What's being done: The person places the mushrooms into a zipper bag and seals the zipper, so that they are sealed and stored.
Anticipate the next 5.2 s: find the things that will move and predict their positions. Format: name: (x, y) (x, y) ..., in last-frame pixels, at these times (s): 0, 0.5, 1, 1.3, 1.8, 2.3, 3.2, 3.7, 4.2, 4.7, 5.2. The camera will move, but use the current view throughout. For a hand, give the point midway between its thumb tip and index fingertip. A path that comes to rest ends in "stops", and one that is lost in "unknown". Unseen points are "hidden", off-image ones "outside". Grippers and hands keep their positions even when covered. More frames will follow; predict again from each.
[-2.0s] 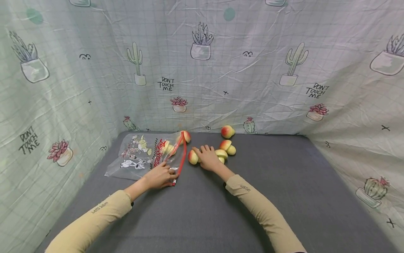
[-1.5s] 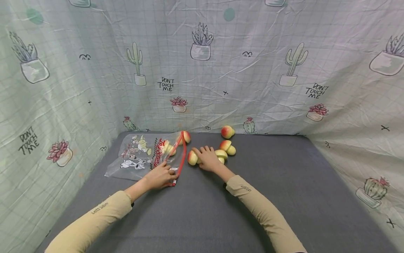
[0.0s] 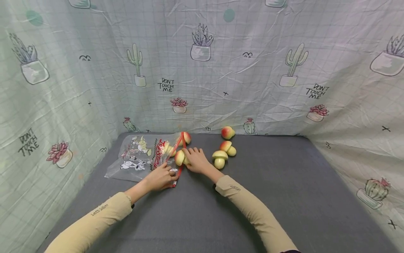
yellow toy mushroom with red-tipped cap: (182, 158) (178, 155) (179, 155) (179, 154) (180, 154) (181, 153) (177, 153) (175, 152) (172, 150) (169, 150) (167, 149)
left hand: (175, 183) (174, 183) (175, 183) (175, 183) (175, 183) (175, 183) (175, 183) (175, 183) (175, 183) (172, 180) (169, 174)
right hand: (182, 157) (180, 154) (180, 154) (181, 154) (184, 156) (186, 160) (182, 163) (179, 161) (175, 163) stops

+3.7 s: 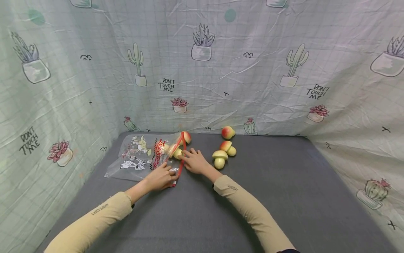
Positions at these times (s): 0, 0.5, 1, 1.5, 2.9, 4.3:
yellow toy mushroom with red-tipped cap: (175, 152) (172, 150) (169, 150) stops
left hand: (175, 182) (175, 182) (172, 180) (169, 173) stops
right hand: (179, 161) (175, 162) (173, 162) (174, 161) (178, 158) (214, 139)

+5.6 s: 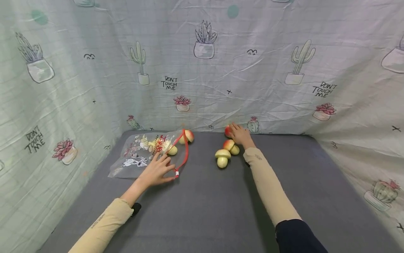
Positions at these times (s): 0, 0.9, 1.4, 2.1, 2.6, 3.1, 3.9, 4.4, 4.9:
yellow toy mushroom with red-tipped cap: (230, 131) (236, 137) (239, 140) (241, 142) (240, 146) (239, 149) (235, 149) (226, 149) (212, 150)
right hand: (229, 129) (235, 137) (236, 140) (238, 142) (237, 147) (236, 149) (233, 150) (225, 150) (211, 151)

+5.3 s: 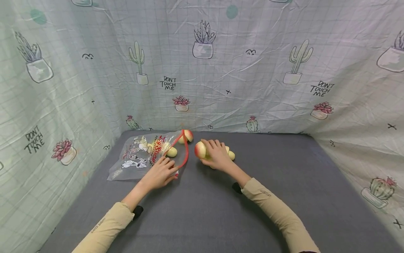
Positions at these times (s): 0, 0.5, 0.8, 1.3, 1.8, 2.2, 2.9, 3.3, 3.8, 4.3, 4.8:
yellow toy mushroom with red-tipped cap: (201, 150) (193, 150) (189, 151) (183, 151) (182, 152) (181, 156) (178, 157) (177, 155) (175, 153) stops
right hand: (200, 151) (192, 152) (188, 152) (182, 152) (181, 153) (182, 156) (181, 162) (179, 161) stops

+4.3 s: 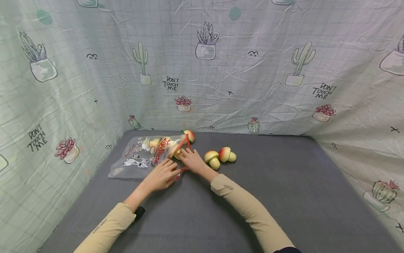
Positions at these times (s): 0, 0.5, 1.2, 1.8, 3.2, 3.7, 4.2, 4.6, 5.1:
left hand: (177, 177) (174, 171) (172, 172) (171, 170) (172, 171) (174, 172) (175, 174) stops
right hand: (177, 163) (179, 161) (177, 161) (177, 161) (176, 163) (184, 159) (193, 160) (204, 160) (221, 155)

